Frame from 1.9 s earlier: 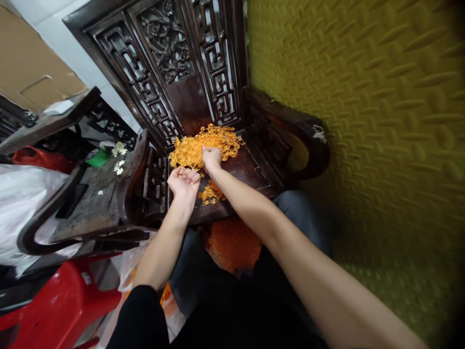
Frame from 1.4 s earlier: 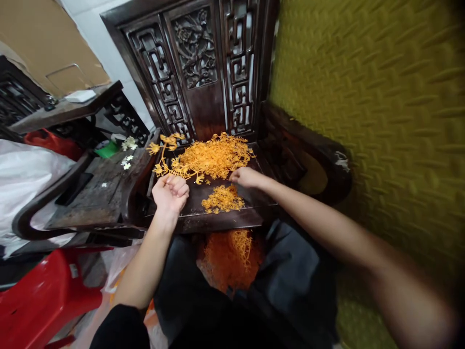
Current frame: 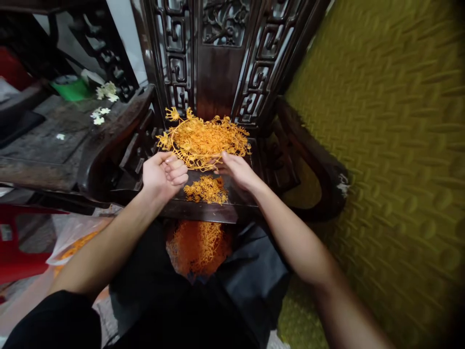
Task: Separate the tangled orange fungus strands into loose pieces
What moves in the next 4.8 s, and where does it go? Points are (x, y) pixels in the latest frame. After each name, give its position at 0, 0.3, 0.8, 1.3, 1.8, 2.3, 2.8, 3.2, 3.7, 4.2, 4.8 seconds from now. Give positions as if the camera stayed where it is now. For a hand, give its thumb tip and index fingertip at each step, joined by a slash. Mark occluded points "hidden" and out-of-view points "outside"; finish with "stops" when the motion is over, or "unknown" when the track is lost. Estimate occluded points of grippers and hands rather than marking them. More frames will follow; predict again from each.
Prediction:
orange branched sprig: (185, 145) (185, 147) (169, 133) (203, 170) (200, 164) (206, 172) (208, 165) (195, 159) (204, 163) (208, 158) (201, 166)
left hand: (173, 156)/(162, 164) (172, 156)/(161, 164) (161, 151)/(150, 163) (183, 161)/(170, 171) (188, 161)/(175, 172) (198, 168)/(188, 176) (198, 168)/(187, 177) (179, 158)/(166, 166) (186, 155)/(172, 164) (196, 157)/(183, 166) (186, 159)/(171, 170)
right hand: (221, 152)/(210, 159) (225, 155)/(213, 162) (223, 167)/(225, 165) (224, 155)/(223, 164) (214, 173)/(213, 169) (205, 176)/(208, 177) (220, 160)/(228, 158) (258, 152)/(265, 150) (223, 163)/(219, 161) (215, 157)/(220, 164) (225, 159)/(227, 158)

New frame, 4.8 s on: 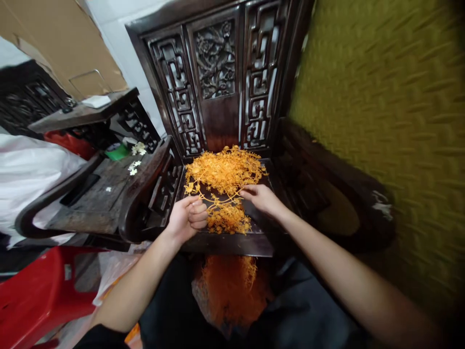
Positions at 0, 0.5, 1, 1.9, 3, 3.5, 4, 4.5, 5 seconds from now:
orange branched sprig: (216, 200) (216, 198) (222, 198) (213, 203) (225, 205) (222, 201) (227, 207) (224, 215) (224, 219)
left hand: (201, 196)/(189, 207) (214, 205)/(202, 215) (209, 205)/(197, 213) (200, 203)/(189, 212) (206, 212)/(192, 219) (209, 218)/(195, 222) (210, 218)/(197, 221) (213, 218)/(200, 218) (215, 220)/(207, 220)
right hand: (239, 189)/(241, 186) (229, 190)/(231, 168) (246, 183)/(242, 183) (236, 185)/(238, 196) (279, 157)/(274, 176) (238, 190)/(238, 198) (254, 184)/(250, 181) (255, 167)/(262, 180) (247, 177)/(248, 185)

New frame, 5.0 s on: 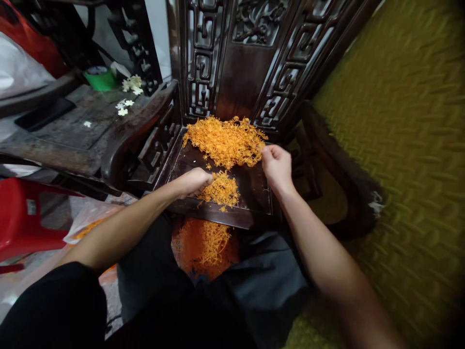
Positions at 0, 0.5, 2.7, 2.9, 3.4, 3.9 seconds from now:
orange branched sprig: (222, 186) (223, 188) (220, 228) hidden hidden hidden
left hand: (211, 185)/(204, 183) (213, 184)/(205, 187) (217, 218)/(214, 220) (215, 175)/(210, 174) (208, 166)/(210, 164) (203, 174)/(205, 172)
right hand: (256, 150)/(252, 158) (230, 176)/(231, 173) (222, 218)/(220, 216) (225, 212)/(225, 213) (234, 183)/(234, 183) (240, 174)/(239, 173)

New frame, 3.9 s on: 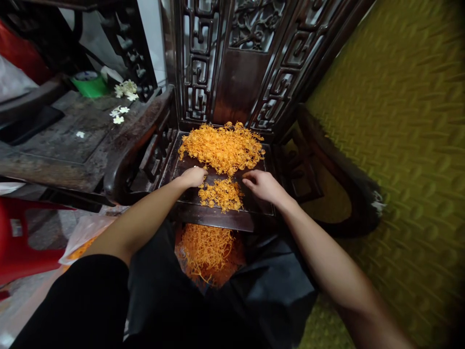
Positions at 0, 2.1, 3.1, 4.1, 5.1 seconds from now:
long orange branched sprig: hidden hidden (427, 47) (277, 216) (276, 220)
left hand: (204, 180)/(206, 178) (228, 120)/(230, 116) (220, 119)/(222, 102) (267, 177)/(250, 179) (236, 192)/(237, 193)

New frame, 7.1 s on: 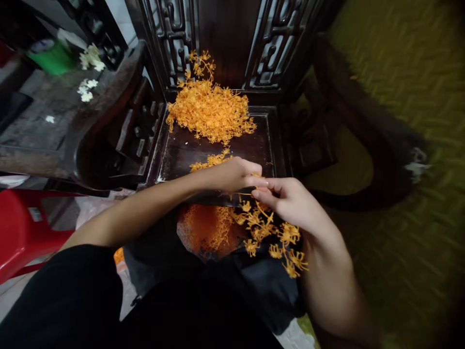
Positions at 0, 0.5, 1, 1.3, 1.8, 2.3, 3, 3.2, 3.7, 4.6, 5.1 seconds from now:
long orange branched sprig: (267, 225) (257, 202) (271, 214) (275, 209) (272, 202) (271, 185) (249, 207) (245, 206) (255, 207) (254, 210) (251, 199)
left hand: (267, 182)/(254, 186) (228, 164)/(226, 160) (245, 153)/(243, 160) (224, 165)/(231, 157) (254, 194)/(254, 198) (266, 191)/(265, 193) (250, 167)/(239, 172) (248, 156)/(229, 162) (227, 141)/(218, 150) (223, 148)/(229, 151) (244, 177)/(249, 172)
right hand: (251, 189)/(268, 202) (282, 176)/(280, 184) (286, 182)/(298, 186) (287, 171)/(293, 174) (300, 155)/(303, 164) (278, 185)/(326, 137) (246, 177)/(246, 187) (244, 174)/(242, 183) (266, 175)/(265, 182) (255, 168)/(259, 183) (265, 163)/(264, 171)

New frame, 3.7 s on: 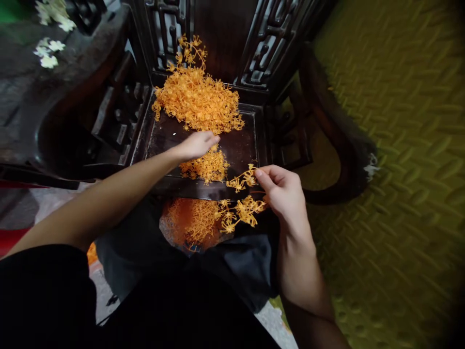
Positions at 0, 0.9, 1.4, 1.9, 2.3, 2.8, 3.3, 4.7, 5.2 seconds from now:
long orange branched sprig: (243, 201) (242, 204) (240, 193) (267, 190) (249, 201) (249, 193) (241, 202) (332, 243) (309, 211)
left hand: (218, 135)/(208, 144) (214, 142)/(219, 146) (234, 172)/(238, 167) (215, 147)/(216, 144) (255, 166)/(260, 148) (257, 153)/(247, 157) (237, 155)/(240, 153) (236, 207)/(242, 210) (235, 182)/(241, 172)
right hand: (255, 170)/(253, 178) (246, 163)/(248, 178) (257, 159)/(254, 167) (272, 160)/(268, 164) (266, 158)/(262, 166) (268, 160)/(268, 167) (260, 162)/(259, 169) (402, 225)/(373, 229) (330, 168)/(318, 174)

